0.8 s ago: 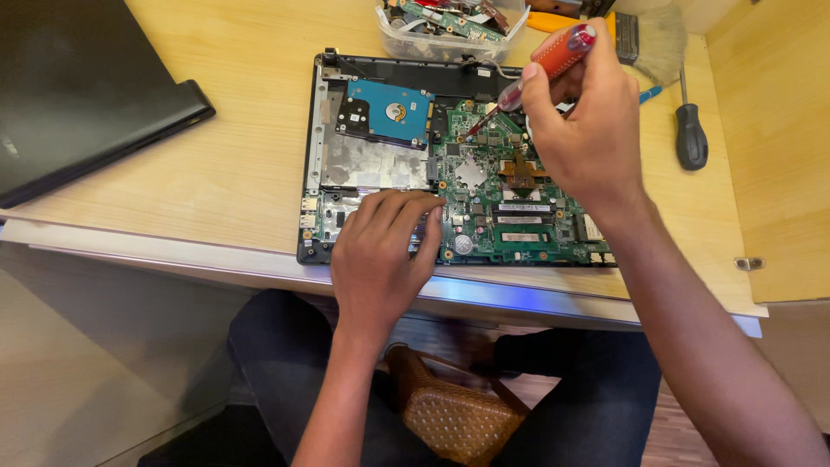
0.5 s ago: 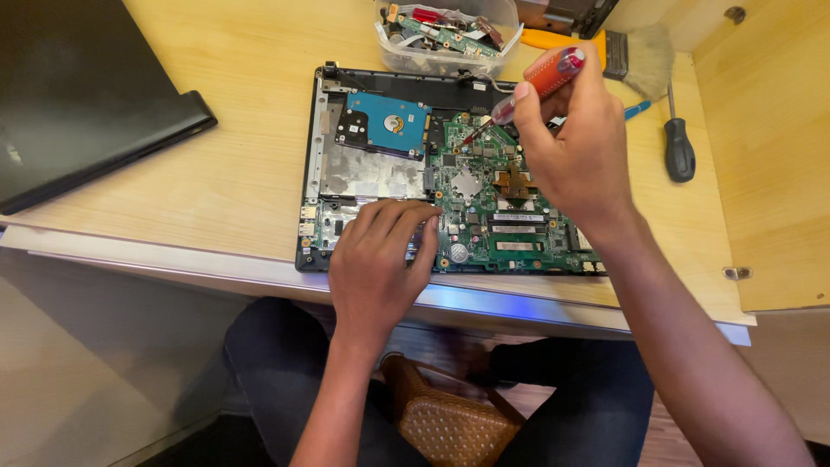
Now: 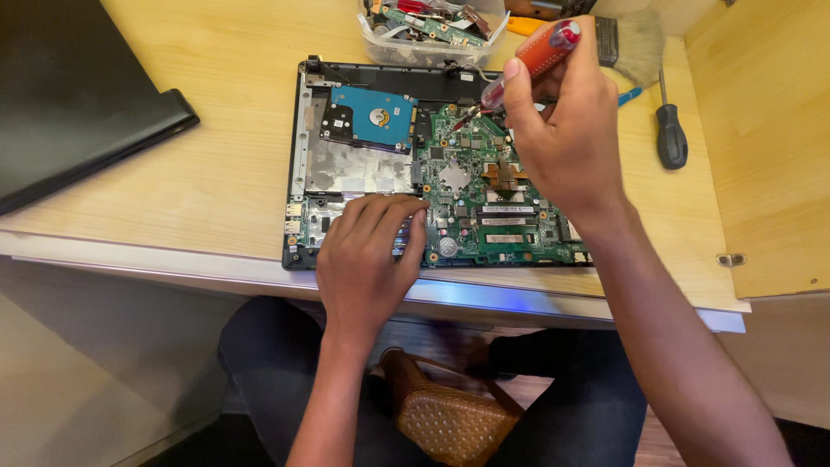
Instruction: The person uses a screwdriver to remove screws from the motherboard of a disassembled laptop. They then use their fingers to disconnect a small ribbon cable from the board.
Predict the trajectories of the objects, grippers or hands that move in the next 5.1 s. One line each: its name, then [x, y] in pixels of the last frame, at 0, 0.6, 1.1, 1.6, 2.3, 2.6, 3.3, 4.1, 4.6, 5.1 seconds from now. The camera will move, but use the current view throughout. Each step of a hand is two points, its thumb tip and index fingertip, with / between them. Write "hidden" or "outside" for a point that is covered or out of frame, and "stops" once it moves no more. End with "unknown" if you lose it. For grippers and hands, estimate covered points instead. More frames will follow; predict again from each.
red-handled screwdriver: [511, 78] [502, 83] [508, 88] [495, 76] [463, 65] [484, 67] [510, 79] [496, 83] [493, 81] [599, 63]
left hand: [417, 211]/[422, 204] [418, 214]/[424, 204] [417, 214]/[424, 207] [419, 211]/[426, 205] [487, 113]/[464, 93] [496, 106]/[490, 88] [520, 110]/[499, 93] [424, 84]/[436, 64] [285, 40]/[306, 33] [340, 65]/[353, 67]
right hand: [511, 61]/[531, 61] [490, 74]/[514, 76] [509, 72]/[521, 73] [481, 68]/[520, 72] [449, 21]/[505, 22] [474, 61]/[461, 31] [492, 76]/[505, 60] [514, 68]/[497, 25] [470, 63]/[489, 37] [618, 43]/[634, 45]

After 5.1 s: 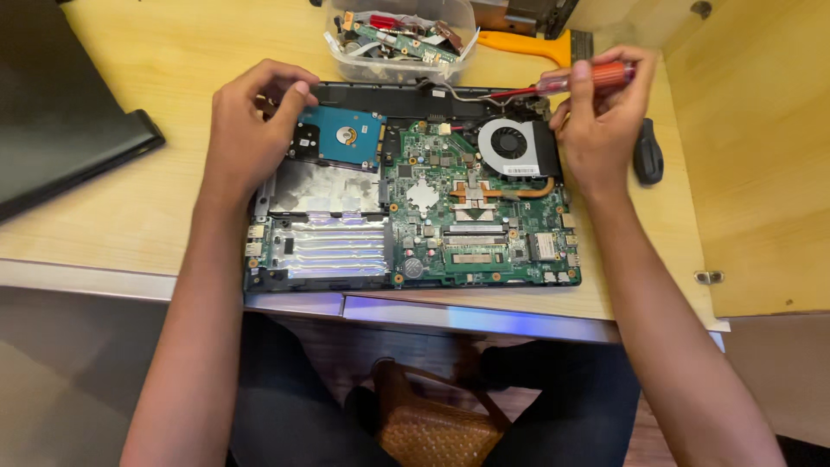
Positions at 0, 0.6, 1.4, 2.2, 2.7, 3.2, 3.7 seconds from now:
red-handled screwdriver: [564, 82] [593, 113] [538, 99] [539, 102] [538, 102] [542, 99] [515, 82]
right hand: [582, 61]/[598, 64] [633, 61]/[641, 55] [557, 70]/[574, 76] [557, 67]/[575, 79] [566, 63]/[569, 80] [570, 59]/[579, 70] [536, 37]/[538, 50]

